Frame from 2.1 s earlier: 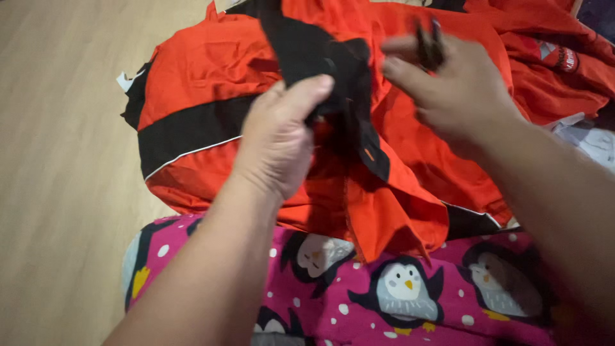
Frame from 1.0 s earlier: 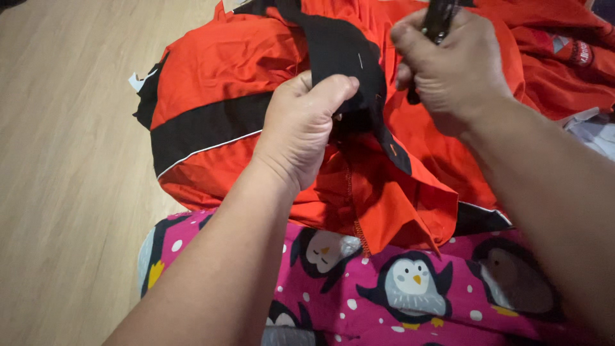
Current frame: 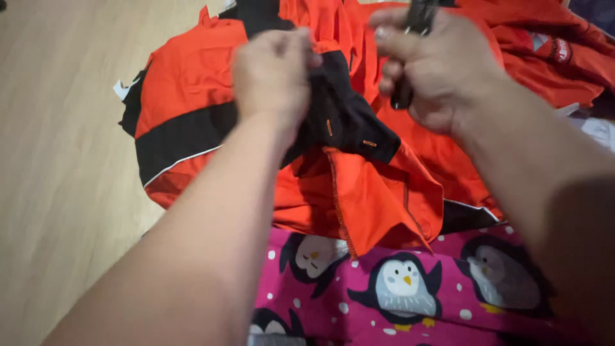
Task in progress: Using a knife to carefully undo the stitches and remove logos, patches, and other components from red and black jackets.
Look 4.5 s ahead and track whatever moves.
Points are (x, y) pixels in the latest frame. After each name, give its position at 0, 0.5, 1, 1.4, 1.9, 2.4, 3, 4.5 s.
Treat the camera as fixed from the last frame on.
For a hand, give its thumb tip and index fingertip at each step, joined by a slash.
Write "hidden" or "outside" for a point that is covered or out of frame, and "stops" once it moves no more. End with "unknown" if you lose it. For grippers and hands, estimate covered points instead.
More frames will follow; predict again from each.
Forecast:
red and black jacket: (380, 125) (369, 147) (371, 130) (383, 130) (371, 152) (382, 127) (398, 133) (380, 137)
black thread snips: (415, 38) (373, 62) (373, 36) (426, 12) (367, 65) (422, 58) (451, 99) (500, 36)
left hand: (303, 29)/(314, 50) (320, 65)/(299, 87) (335, 73)/(332, 67) (325, 68)/(321, 62) (312, 57)/(321, 71) (389, 170)/(381, 173) (336, 77)/(309, 87) (321, 109)/(320, 87)
right hand: (373, 35)/(373, 21) (336, 87)/(338, 71) (349, 48)/(360, 73) (388, 17)/(388, 32) (326, 86)/(325, 80) (387, 75)/(395, 73) (411, 108)/(425, 122) outside/(500, 4)

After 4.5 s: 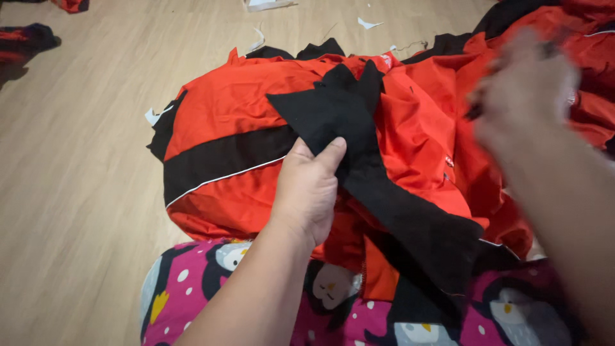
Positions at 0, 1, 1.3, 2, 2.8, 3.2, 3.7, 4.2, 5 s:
red and black jacket: (399, 168) (419, 177) (416, 186) (421, 184) (416, 188) (414, 178) (414, 183) (415, 179) (414, 188)
black thread snips: (509, 82) (433, 89) (433, 114) (444, 110) (415, 110) (443, 92) (416, 96) (450, 72) (410, 120)
left hand: (343, 139)/(342, 120) (395, 205)/(401, 188) (286, 110)/(339, 147) (392, 118)/(368, 112) (384, 148)/(379, 136) (377, 126)/(378, 111) (387, 120)/(380, 105) (376, 111)/(367, 99) (363, 135)/(360, 140)
right hand: (515, 47)/(509, 55) (400, 85)/(410, 106) (393, 125)/(402, 119) (407, 119)/(410, 108) (383, 125)/(384, 110) (409, 93)/(409, 89) (374, 101)/(380, 88) (427, 70)/(418, 81) (376, 131)/(378, 132)

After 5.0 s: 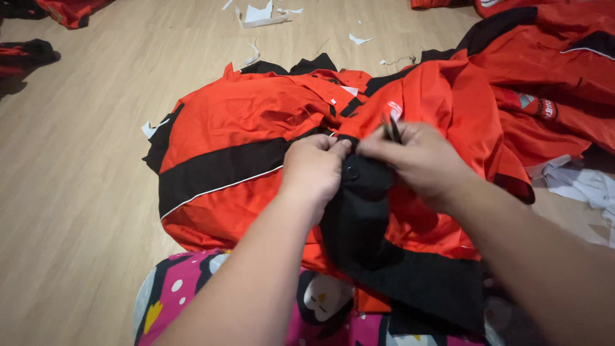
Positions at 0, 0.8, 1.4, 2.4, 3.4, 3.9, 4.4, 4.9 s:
red and black jacket: (399, 197) (398, 186) (398, 199) (391, 178) (397, 183) (388, 192) (388, 168) (385, 174)
black thread snips: (392, 133) (421, 102) (399, 123) (439, 94) (427, 91) (402, 153) (411, 219) (414, 159)
left hand: (350, 147)/(347, 151) (378, 130)/(340, 127) (314, 76)/(332, 93) (291, 119)/(285, 115) (355, 140)/(353, 150) (368, 160)/(354, 171) (334, 165)/(327, 173) (333, 127)/(321, 148)
right hand: (360, 144)/(363, 145) (378, 108)/(392, 102) (343, 145)/(362, 96) (440, 48)/(423, 40) (380, 86)/(393, 89) (365, 143)/(373, 148) (352, 190)/(356, 172) (404, 90)/(384, 115)

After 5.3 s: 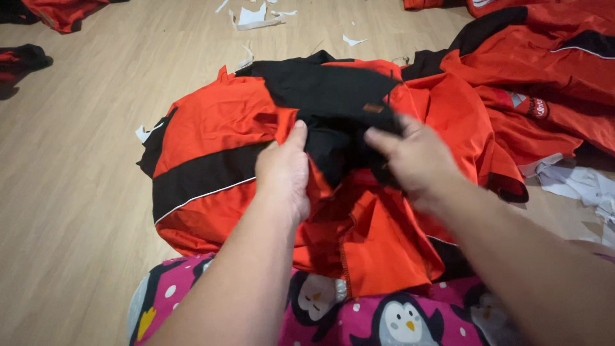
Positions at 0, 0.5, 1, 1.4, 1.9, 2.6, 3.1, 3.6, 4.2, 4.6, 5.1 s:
red and black jacket: (375, 178) (377, 178) (381, 190) (383, 191) (382, 193) (380, 191) (386, 185) (387, 187) (387, 184) (380, 182) (378, 175)
black thread snips: (399, 127) (421, 100) (391, 118) (380, 89) (389, 133) (393, 131) (405, 88) (414, 94) (407, 89) (382, 123) (411, 79)
left hand: (293, 126)/(301, 137) (310, 124)/(305, 115) (358, 118)/(350, 126) (342, 114)/(322, 116) (341, 125)/(333, 104) (342, 126)/(336, 101) (360, 136)/(355, 109) (351, 131)/(343, 107) (354, 128)/(345, 107) (310, 94)/(292, 87) (374, 106)/(338, 109)
right hand: (361, 131)/(366, 127) (389, 93)/(375, 103) (360, 122)/(358, 126) (365, 103)/(363, 64) (363, 131)/(364, 110) (363, 126)/(366, 121) (370, 100)/(382, 108) (379, 114)/(386, 112) (376, 98)/(381, 115) (353, 139)/(355, 141) (374, 86)/(369, 84)

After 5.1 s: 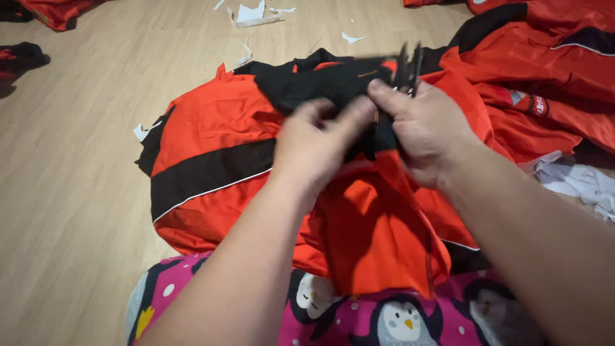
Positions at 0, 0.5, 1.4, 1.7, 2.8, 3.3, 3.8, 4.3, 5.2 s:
red and black jacket: (375, 173) (371, 179) (355, 163) (360, 152) (357, 160) (366, 163) (365, 164) (369, 158) (372, 170)
black thread snips: (407, 77) (387, 127) (404, 117) (431, 66) (393, 127) (412, 100) (406, 149) (458, 60) (406, 140)
left hand: (370, 104)/(335, 107) (316, 88)/(307, 119) (212, 55)/(234, 89) (217, 55)/(240, 75) (254, 66)/(267, 89) (331, 109)/(301, 73) (278, 94)/(286, 117) (266, 102)/(259, 99) (309, 78)/(317, 82)
right hand: (371, 83)/(366, 81) (356, 156)/(345, 141) (381, 130)/(385, 129) (398, 69)/(399, 71) (366, 141)/(371, 140) (384, 114)/(393, 122) (393, 188)/(386, 183) (419, 75)/(422, 75) (388, 119)/(374, 114)

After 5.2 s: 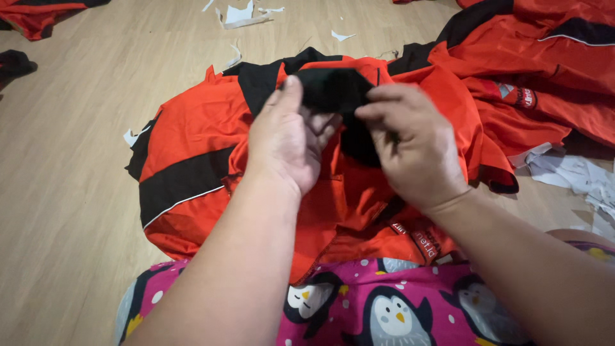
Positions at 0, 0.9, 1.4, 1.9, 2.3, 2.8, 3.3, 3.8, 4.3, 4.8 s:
red and black jacket: (360, 168) (360, 172) (362, 169) (365, 168) (360, 170) (359, 168) (359, 166) (367, 158) (361, 165) (359, 162)
black thread snips: (392, 137) (395, 124) (382, 107) (388, 74) (444, 61) (408, 78) (432, 78) (425, 77) (386, 89) (461, 51)
left hand: (293, 77)/(302, 81) (263, 78)/(282, 80) (310, 70)/(336, 85) (335, 82)/(349, 84) (297, 75)/(319, 80) (295, 66)/(333, 70) (267, 81)/(327, 90) (267, 54)/(319, 73) (299, 50)/(333, 74) (269, 67)/(296, 71)
right hand: (374, 117)/(359, 112) (356, 142)/(361, 131) (350, 128)/(356, 132) (345, 96)/(347, 62) (402, 62)/(402, 66) (366, 92)/(370, 89) (389, 82)/(388, 78) (383, 91)/(387, 87) (327, 98)/(340, 55) (441, 37)/(430, 70)

